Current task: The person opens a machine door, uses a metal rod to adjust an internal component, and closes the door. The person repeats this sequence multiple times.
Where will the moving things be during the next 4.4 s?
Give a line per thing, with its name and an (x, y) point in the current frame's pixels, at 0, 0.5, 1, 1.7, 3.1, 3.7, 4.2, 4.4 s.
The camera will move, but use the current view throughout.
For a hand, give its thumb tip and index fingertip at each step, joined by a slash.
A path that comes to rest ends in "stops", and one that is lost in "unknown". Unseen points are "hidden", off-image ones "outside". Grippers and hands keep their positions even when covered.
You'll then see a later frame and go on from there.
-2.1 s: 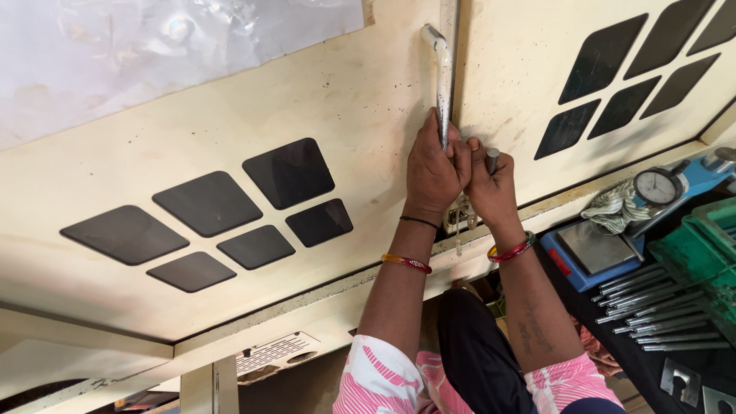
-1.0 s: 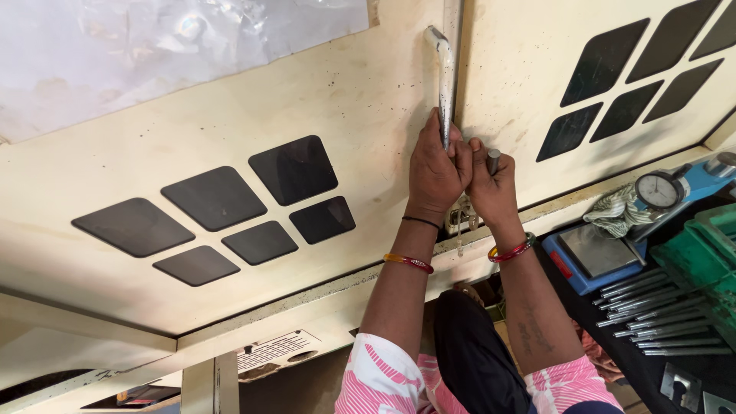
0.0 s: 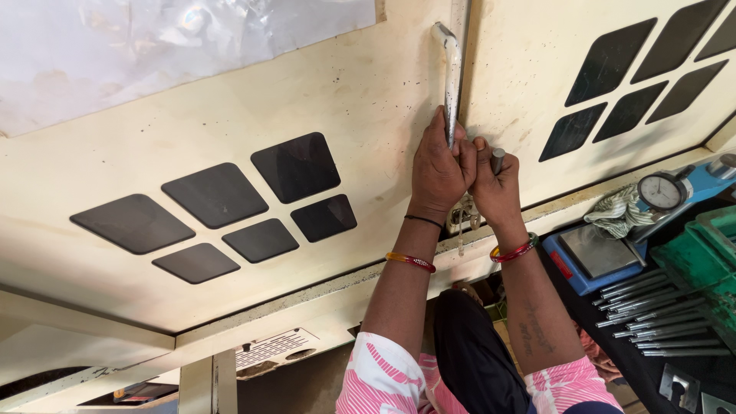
cream sliding machine door with windows and handle: (255, 154) (256, 153) (255, 154) (256, 153) (259, 149) (261, 153) (133, 190) (44, 218)
short steel rod: (497, 160) (498, 160) (497, 161) (497, 161) (498, 155) (520, 152) (462, 231) (382, 217)
left hand: (467, 139)/(438, 108) (468, 138)/(440, 108) (467, 138)/(440, 108) (467, 140)/(440, 108) (479, 127)/(457, 111) (469, 124)/(454, 123) (359, 158)/(347, 161) (290, 179)/(277, 181)
right hand: (479, 141)/(464, 171) (480, 141)/(463, 169) (480, 142)/(463, 168) (479, 141)/(464, 170) (477, 143)/(465, 157) (505, 132)/(497, 170) (458, 214)/(442, 225) (399, 185)/(389, 197)

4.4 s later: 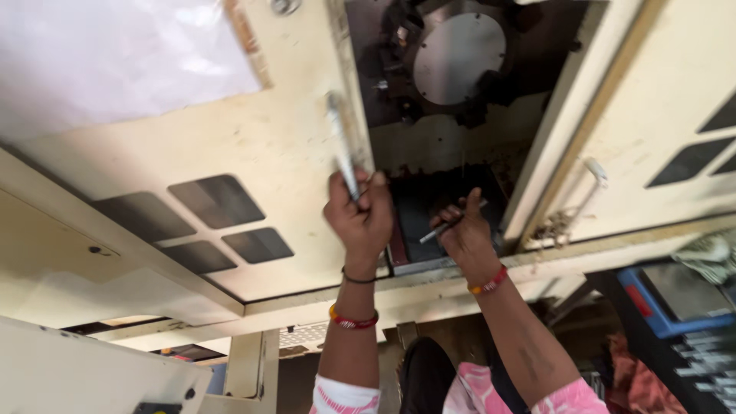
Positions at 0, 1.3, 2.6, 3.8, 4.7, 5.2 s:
cream sliding machine door with windows and handle: (174, 186) outside outside (3, 224) (126, 213) (207, 204)
short steel rod: (451, 222) hidden (293, 125) (294, 126) (255, 147) hidden
short steel rod: hidden (320, 131) (313, 170) (341, 192) hidden hidden
left hand: (378, 175)/(366, 176) (141, 256)/(135, 261) (152, 252)/(143, 260) (163, 250)/(148, 258) (183, 198)/(191, 209) (322, 170)/(319, 187)
right hand: (474, 191)/(461, 202) (331, 117)/(344, 117) (309, 130)/(325, 119) (322, 153)/(327, 126) outside outside

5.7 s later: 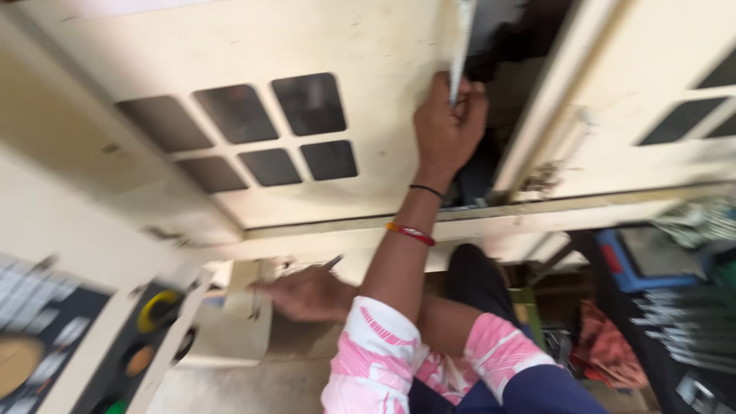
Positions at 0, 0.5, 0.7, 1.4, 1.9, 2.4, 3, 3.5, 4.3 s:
cream sliding machine door with windows and handle: (276, 80) (328, 85) (332, 77) stops
short steel rod: (328, 267) (603, 300) (695, 320) (698, 266) (670, 260) (672, 258) stops
left hand: (478, 87)/(463, 92) (541, 91)/(527, 94) (556, 84)/(543, 83) (563, 86)/(549, 81) (560, 84)/(546, 78) stops
right hand: (281, 299)/(254, 286) (674, 268)/(672, 265) outside/(735, 326) (682, 262)/(706, 255) (648, 260)/(666, 254) (642, 263)/(659, 259) stops

